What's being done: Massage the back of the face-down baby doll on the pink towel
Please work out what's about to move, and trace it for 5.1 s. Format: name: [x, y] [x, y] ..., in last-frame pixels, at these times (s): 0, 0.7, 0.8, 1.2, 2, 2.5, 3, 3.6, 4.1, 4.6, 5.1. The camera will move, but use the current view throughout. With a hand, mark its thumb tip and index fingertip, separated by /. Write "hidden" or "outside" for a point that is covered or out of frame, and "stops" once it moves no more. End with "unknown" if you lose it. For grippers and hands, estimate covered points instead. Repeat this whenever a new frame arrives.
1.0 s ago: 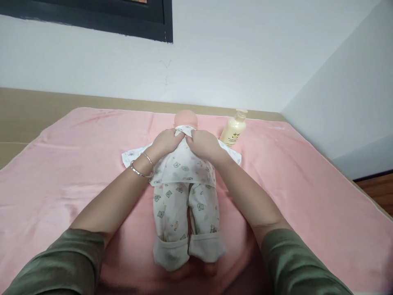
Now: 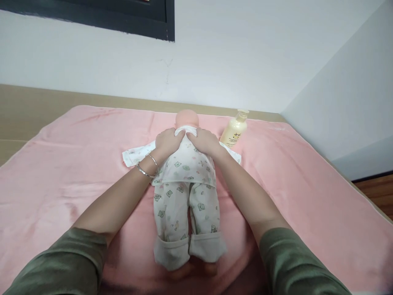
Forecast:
left hand: [183, 129]/[178, 137] [182, 131]/[180, 137] [181, 130]/[178, 136] [183, 135]/[183, 138] [182, 131]/[180, 136] [182, 130]/[180, 135] [184, 130]/[181, 135] [182, 129]/[181, 135] [173, 129]/[180, 127] [173, 129]/[178, 126] [176, 136]/[182, 131]
right hand: [187, 131]/[193, 135] [188, 137]/[191, 132] [187, 137]/[190, 133] [190, 132]/[194, 136] [187, 138]/[189, 135] [189, 134]/[193, 135] [190, 128]/[196, 133] [188, 131]/[191, 118] [183, 137]/[183, 124] [182, 138]/[183, 128] [181, 144]/[180, 140]

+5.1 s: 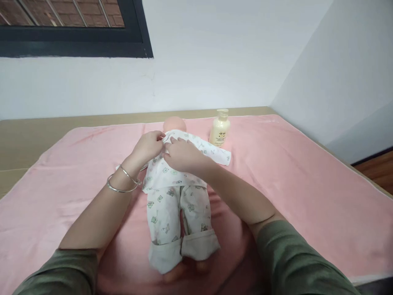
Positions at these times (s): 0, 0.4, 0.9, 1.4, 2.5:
left hand: [162, 144]/[169, 137] [192, 137]/[195, 132] unknown
right hand: [166, 150]/[167, 146] [227, 91]/[222, 80] [203, 104]/[211, 100] [205, 106]/[206, 111] [212, 112]/[208, 111]

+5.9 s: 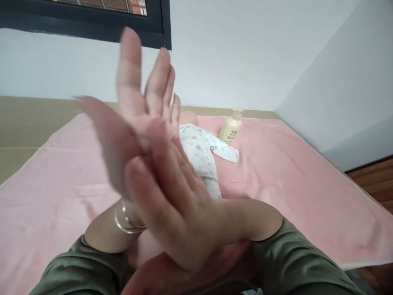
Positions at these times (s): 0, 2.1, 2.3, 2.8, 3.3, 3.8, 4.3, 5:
baby doll in patterned pajamas: [203, 168] [203, 168] [203, 168] [190, 173] stops
right hand: [97, 277]/[96, 177] [162, 174]/[136, 152] [164, 145]/[145, 123] [173, 139]/[174, 145] [187, 131]/[189, 124] [186, 131]/[189, 121] [180, 139]/[176, 130] [189, 130]/[199, 123]

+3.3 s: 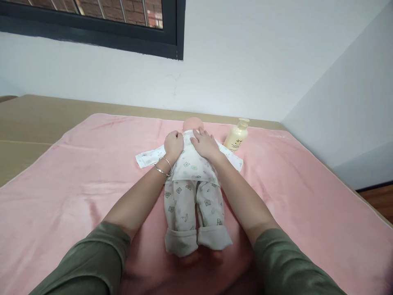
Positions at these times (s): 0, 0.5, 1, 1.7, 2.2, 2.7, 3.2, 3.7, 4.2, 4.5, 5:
left hand: [178, 134]/[180, 140] [178, 135]/[180, 140] [179, 135]/[180, 139] [188, 138]/[189, 140] [188, 135]/[185, 139] [190, 137]/[189, 143] [191, 144]/[191, 144] [187, 152]/[189, 152] [190, 134]/[186, 139] stops
right hand: [192, 137]/[194, 130] [192, 137]/[195, 127] [186, 145]/[182, 135] [194, 137]/[204, 130] [195, 141]/[196, 147] [195, 141]/[196, 145] [197, 138]/[198, 146] [197, 135]/[198, 142] [195, 142]/[195, 148] [195, 137]/[198, 138] [196, 139]/[198, 139]

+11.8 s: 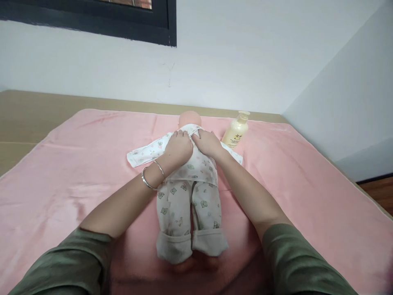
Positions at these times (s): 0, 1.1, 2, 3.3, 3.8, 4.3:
left hand: [187, 142]/[188, 145] [184, 135]/[183, 137] [185, 134]/[183, 134] [183, 130]/[183, 138] [184, 136]/[186, 138] [184, 141]/[186, 142]
right hand: [193, 132]/[195, 136] [192, 138]/[190, 137] [191, 133]/[193, 133] [188, 139]/[193, 135] [189, 137]/[195, 133] [193, 134]/[200, 131]

